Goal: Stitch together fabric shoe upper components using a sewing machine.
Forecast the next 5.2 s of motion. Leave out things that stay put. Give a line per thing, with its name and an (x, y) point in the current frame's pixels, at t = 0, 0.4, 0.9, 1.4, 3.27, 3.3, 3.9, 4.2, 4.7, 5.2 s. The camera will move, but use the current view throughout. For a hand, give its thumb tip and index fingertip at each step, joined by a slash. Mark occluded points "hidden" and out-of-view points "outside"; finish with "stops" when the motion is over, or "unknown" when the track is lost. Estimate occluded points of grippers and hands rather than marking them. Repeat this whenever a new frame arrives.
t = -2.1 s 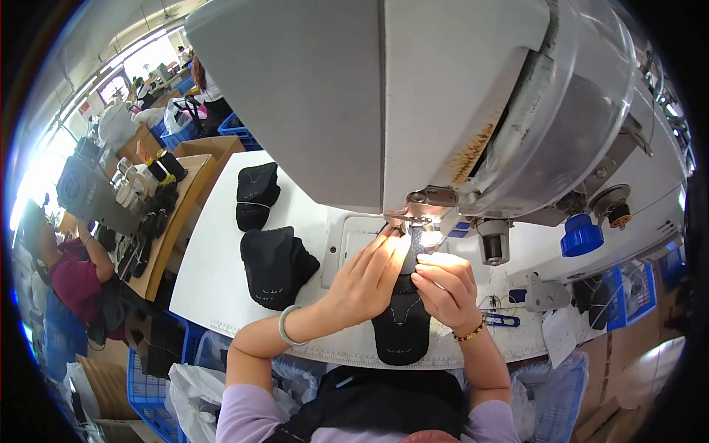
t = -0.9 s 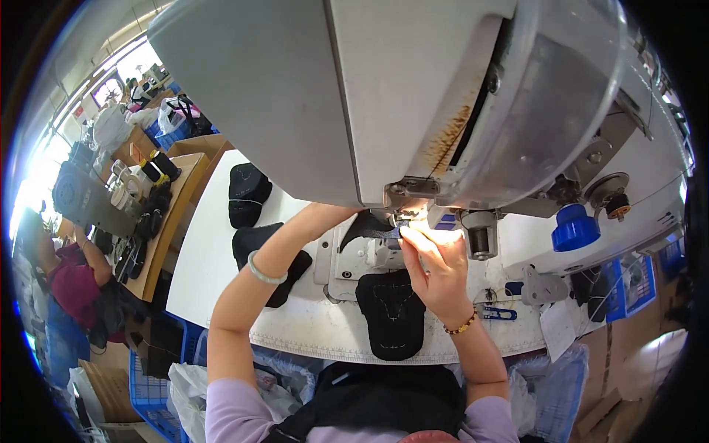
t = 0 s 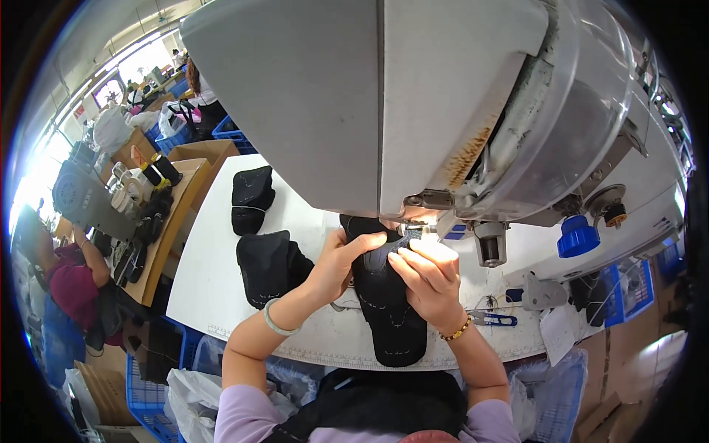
black mesh shoe tongue with patch: (377, 264) (385, 263) (409, 266) (395, 257) (265, 271) (266, 270) (300, 268) hidden hidden hidden
stack of stitched black shoe tongues: (270, 267) (270, 267) (270, 267) (270, 267) (273, 269) (273, 268) (302, 271) (322, 272) (324, 283) (317, 291)
thin white rubber band: hidden hidden hidden hidden hidden hidden hidden (484, 256) (342, 300) (310, 279)
left hand: (379, 235)/(384, 240) (377, 239)/(386, 236) (401, 254)/(402, 246) (386, 233)/(388, 230) (265, 254)/(259, 251) (264, 255)/(258, 252) (304, 256)/(288, 232) (315, 285)/(299, 236) (323, 303)/(310, 254) (331, 302)/(299, 257)
right hand: (406, 271)/(391, 258) (413, 277)/(397, 262) (430, 264)/(430, 247) (434, 263)/(420, 251) (421, 305)/(423, 299) (425, 309)/(428, 303) (473, 290)/(476, 292) (490, 258)/(489, 256) (349, 320)/(342, 291) (318, 298)/(306, 256)

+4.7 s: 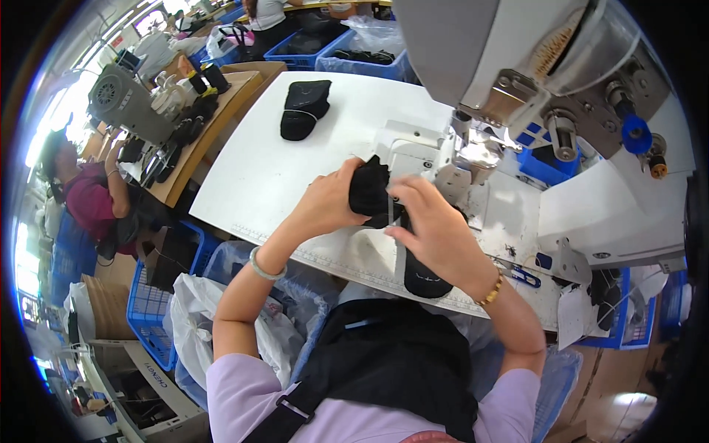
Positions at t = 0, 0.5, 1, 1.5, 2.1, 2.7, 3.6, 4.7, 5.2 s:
stack of stitched black shoe tongues: (371, 192) (362, 199) (336, 185) (225, 263) (240, 361) hidden hidden hidden hidden
thin white rubber band: (391, 206) (356, 188) (344, 203) (249, 269) hidden hidden hidden hidden hidden
left hand: (363, 216)/(361, 163) (371, 217)/(350, 162) (336, 202)/(332, 166) (216, 287)/(218, 264) (242, 353)/(244, 349) (345, 232)/(349, 229) (342, 226)/(346, 224) stops
right hand: (393, 229)/(393, 197) (361, 207)/(355, 165) (371, 222)/(363, 154) (379, 211)/(363, 187) (469, 251)/(464, 248) unknown

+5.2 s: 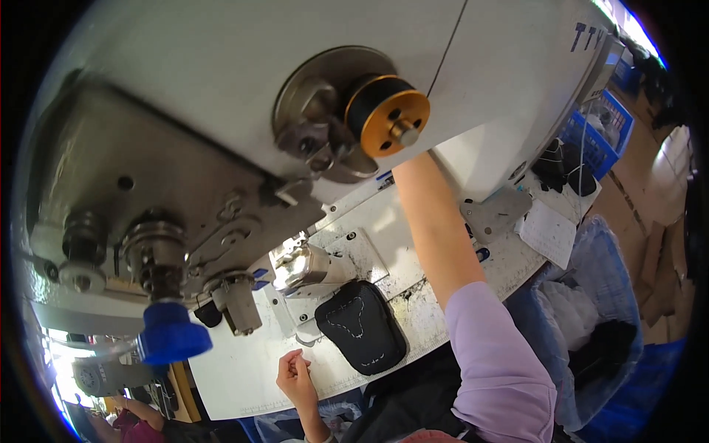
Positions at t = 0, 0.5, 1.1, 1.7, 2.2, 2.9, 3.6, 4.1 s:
stack of small black patches: hidden (355, 233) (365, 315) (365, 257) (362, 263) stops
black mesh shoe tongue with chalk marks: (361, 327) (361, 327) (361, 327) (361, 327) (365, 327) (336, 319) (323, 320) (323, 322)
small black overlay patch: hidden hidden hidden hidden hidden (342, 317) (319, 308) (317, 310)
left hand: (298, 357)/(300, 352) (314, 365)/(319, 356) (377, 291)/(376, 266) (334, 326)/(320, 312) (346, 327)/(325, 307) (310, 317)/(317, 300) (316, 313)/(327, 305) (317, 315)/(323, 305)

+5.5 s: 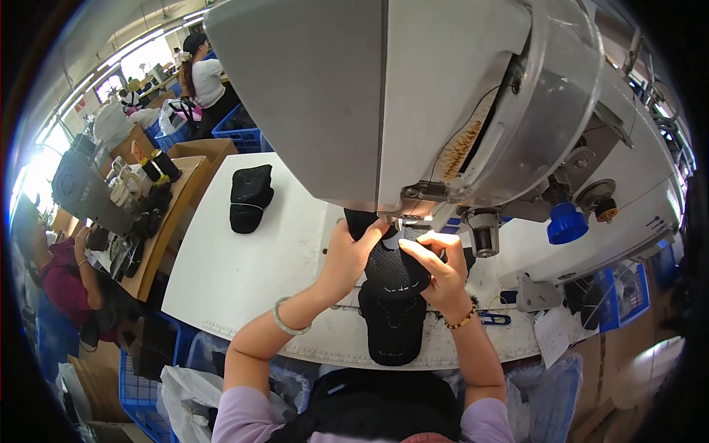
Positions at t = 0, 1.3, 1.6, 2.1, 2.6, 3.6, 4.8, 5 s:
small black overlay patch: (387, 236) (386, 239) (381, 234) (380, 234) (375, 234) (366, 243) (385, 252) (393, 255)
left hand: (380, 220)/(388, 225) (383, 232)/(388, 229) (382, 227)/(385, 216) (377, 222)/(385, 218) (378, 225)/(385, 232) (367, 214)/(373, 209) (342, 264)/(362, 239) (374, 264)/(389, 242)
right hand: (399, 266)/(401, 244) (403, 273)/(399, 248) (420, 270)/(400, 243) (427, 270)/(408, 250) (441, 257)/(436, 242) (433, 233)/(438, 225) (418, 271)/(407, 260) (418, 270)/(409, 259)

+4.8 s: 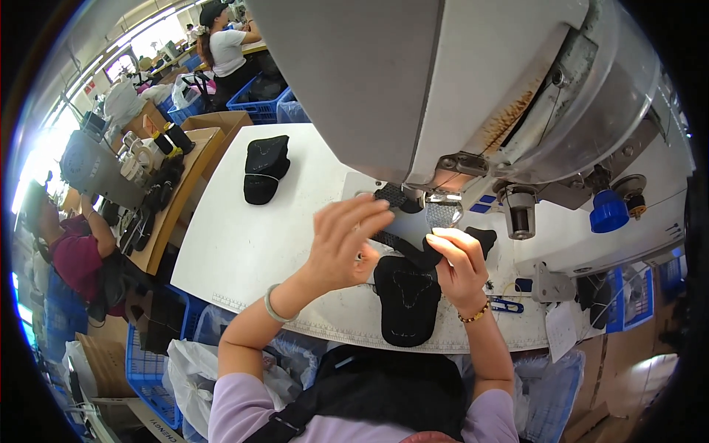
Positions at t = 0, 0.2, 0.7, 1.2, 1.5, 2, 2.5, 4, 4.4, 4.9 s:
black mesh shoe tongue with chalk marks: (412, 224) (416, 224) (420, 230) (416, 221) (415, 220) (413, 214) (423, 210) (408, 232) (422, 239) (421, 225)
small black overlay patch: (408, 227) (416, 231) (420, 226) (423, 223) (418, 216) (411, 210) (424, 205) (407, 225) (419, 231) (417, 220)
left hand: (362, 237)/(386, 212) (395, 239)/(414, 216) (405, 250)/(418, 235) (402, 233)/(419, 220) (389, 216)/(410, 206) (396, 206)/(403, 199) (390, 212)/(406, 205) (384, 239)/(409, 214) (403, 245)/(412, 217) (399, 229)/(410, 209)
right hand: (440, 249)/(430, 237) (440, 248)/(433, 236) (445, 252)/(448, 251) (441, 242)/(437, 232) (431, 239)/(426, 228) (428, 233)/(430, 219) (422, 236)/(425, 224) (413, 251)/(419, 239) (433, 255)/(434, 251) (438, 243)/(431, 234)

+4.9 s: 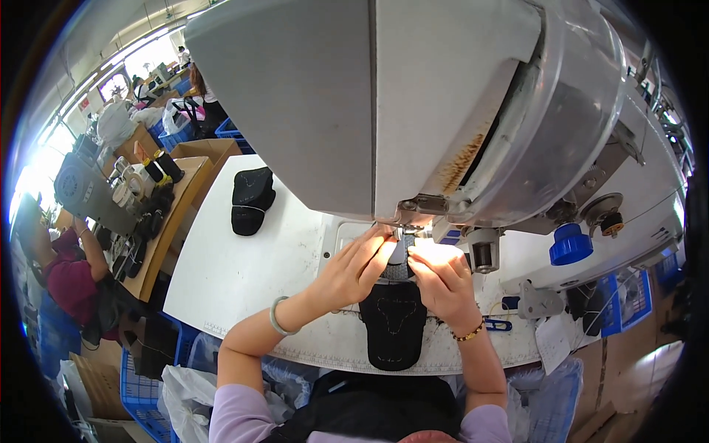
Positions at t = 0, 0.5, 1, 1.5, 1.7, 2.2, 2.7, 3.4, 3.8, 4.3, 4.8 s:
black mesh shoe tongue with chalk marks: (399, 255) (392, 248) (371, 235) (367, 249) (367, 258) (381, 263) (401, 268) (395, 261) (387, 257) (391, 254) (267, 291)
small black overlay patch: (394, 250) (390, 245) (385, 241) (381, 236) (377, 237) (372, 254) (380, 255) (377, 242) (379, 238) (381, 235) (267, 280)
left hand: (378, 259)/(387, 240) (372, 248)/(380, 233) (372, 206)/(378, 201) (371, 224)/(381, 212) (371, 232)/(383, 227) (371, 244)/(379, 245) (391, 259)/(394, 253) (388, 244)/(388, 234) (375, 232)/(386, 232) (374, 231)/(384, 229) (264, 282)/(255, 278)
right hand: (417, 271)/(409, 263) (412, 267)/(405, 256) (408, 265)/(407, 252) (408, 264)/(408, 251) (394, 273)/(383, 258) (411, 276)/(398, 267) (433, 269)/(428, 259) (443, 265)/(428, 255) (436, 271)/(421, 262) (487, 236)/(488, 228) (462, 274)/(472, 264)

